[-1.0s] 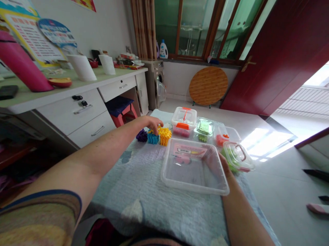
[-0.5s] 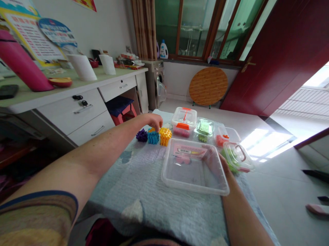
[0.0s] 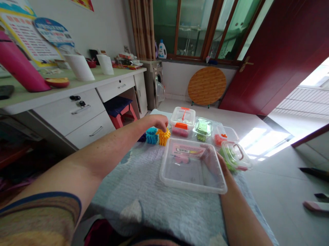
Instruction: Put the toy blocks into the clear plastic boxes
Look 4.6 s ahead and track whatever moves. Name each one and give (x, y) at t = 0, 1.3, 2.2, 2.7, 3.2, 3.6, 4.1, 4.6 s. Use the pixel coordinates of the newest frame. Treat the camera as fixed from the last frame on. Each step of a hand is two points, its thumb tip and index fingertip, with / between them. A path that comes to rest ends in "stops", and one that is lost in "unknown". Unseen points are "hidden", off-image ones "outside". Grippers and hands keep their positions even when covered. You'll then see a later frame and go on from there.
left hand: (164, 132)/(166, 130) (165, 136)/(169, 131) (163, 139)/(173, 130) (156, 140)/(163, 131) (156, 136)/(161, 130) (152, 131)/(158, 125) (150, 135)/(160, 127) (148, 133)/(156, 128)

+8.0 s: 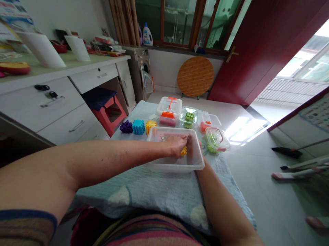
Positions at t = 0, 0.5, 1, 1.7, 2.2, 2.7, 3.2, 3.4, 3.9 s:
large clear plastic box: (174, 150) (174, 150) (171, 150) (167, 150) stops
left hand: (180, 158)/(186, 143) (179, 156)/(185, 144) (157, 163)/(161, 162) (162, 164)/(164, 167) (163, 166)/(171, 163) (150, 117)/(158, 120) (152, 133)/(156, 126) stops

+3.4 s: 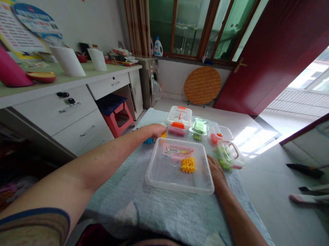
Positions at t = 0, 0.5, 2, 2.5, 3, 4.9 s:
yellow toy block stack: (163, 135) (164, 134) hidden (176, 176) hidden (189, 180)

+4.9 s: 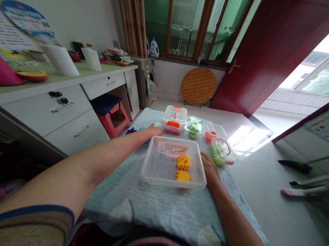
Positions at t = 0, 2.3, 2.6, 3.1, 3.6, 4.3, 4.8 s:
left hand: (161, 140)/(162, 138) (156, 170)/(159, 173) (154, 177)/(158, 182) (159, 178)/(161, 178) (163, 178)/(166, 177) (163, 143)/(169, 145) (139, 140)/(150, 128)

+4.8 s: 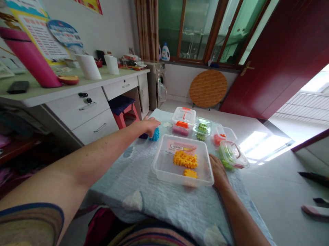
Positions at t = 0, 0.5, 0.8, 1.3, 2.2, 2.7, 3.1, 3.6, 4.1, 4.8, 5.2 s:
blue toy block stack: (155, 131) (156, 133) (157, 132) (165, 124) (176, 170) (173, 171) (173, 171) (180, 172) stops
left hand: (150, 138)/(160, 128) (151, 138)/(157, 132) (151, 136)/(156, 132) (160, 132)/(168, 124) (168, 175)/(173, 174) (172, 170)/(175, 170) (177, 172)/(179, 168) (179, 175)/(181, 170) (175, 155)/(183, 152) (150, 142)/(160, 133) (152, 143)/(159, 136)

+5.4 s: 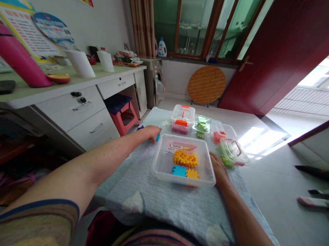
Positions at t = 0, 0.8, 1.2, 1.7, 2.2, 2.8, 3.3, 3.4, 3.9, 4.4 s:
blue toy block stack: (158, 137) (172, 138) (172, 161) (167, 165) (168, 163) (173, 151) (171, 151) (172, 151) (168, 154) (168, 154)
left hand: (154, 144)/(159, 136) (165, 148)/(176, 138) (167, 166)/(180, 155) (166, 168)/(175, 155) (170, 159)/(173, 156) (163, 168)/(164, 178) (164, 171)/(167, 176) (164, 170)/(165, 176) (143, 131)/(150, 120) (140, 140)/(149, 127)

